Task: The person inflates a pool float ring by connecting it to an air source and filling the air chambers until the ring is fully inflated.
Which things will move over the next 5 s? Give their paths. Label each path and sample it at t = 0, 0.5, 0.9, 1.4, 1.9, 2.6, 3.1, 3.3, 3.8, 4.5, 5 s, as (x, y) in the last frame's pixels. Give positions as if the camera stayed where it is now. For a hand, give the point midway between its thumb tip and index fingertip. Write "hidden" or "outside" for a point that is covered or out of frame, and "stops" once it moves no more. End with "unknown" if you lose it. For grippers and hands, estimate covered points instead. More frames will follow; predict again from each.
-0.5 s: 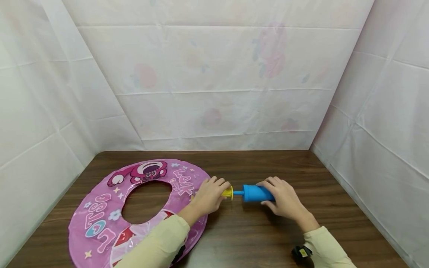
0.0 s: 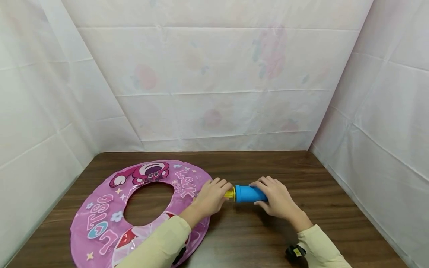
blue hand pump with yellow nozzle: (244, 194) (244, 192) (247, 191) (271, 193) (280, 193) (241, 190) (241, 188) (242, 187) (250, 185) (280, 184) (269, 190)
right hand: (246, 196) (246, 192) (251, 192) (278, 194) (288, 194) (245, 191) (245, 188) (245, 187) (255, 184) (288, 185) (276, 191)

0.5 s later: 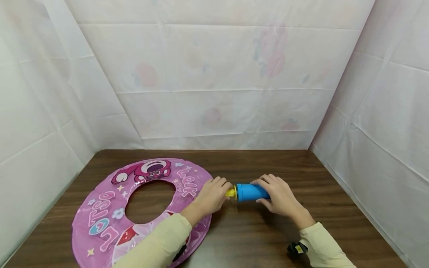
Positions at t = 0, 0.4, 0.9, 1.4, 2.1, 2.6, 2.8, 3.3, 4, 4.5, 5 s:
blue hand pump with yellow nozzle: (245, 193) (249, 192) (273, 195) (282, 195) (243, 191) (243, 189) (243, 188) (251, 186) (282, 187) (271, 192) (242, 192)
right hand: (248, 193) (252, 193) (280, 196) (290, 196) (246, 192) (246, 189) (247, 188) (256, 186) (291, 187) (278, 193) (246, 193)

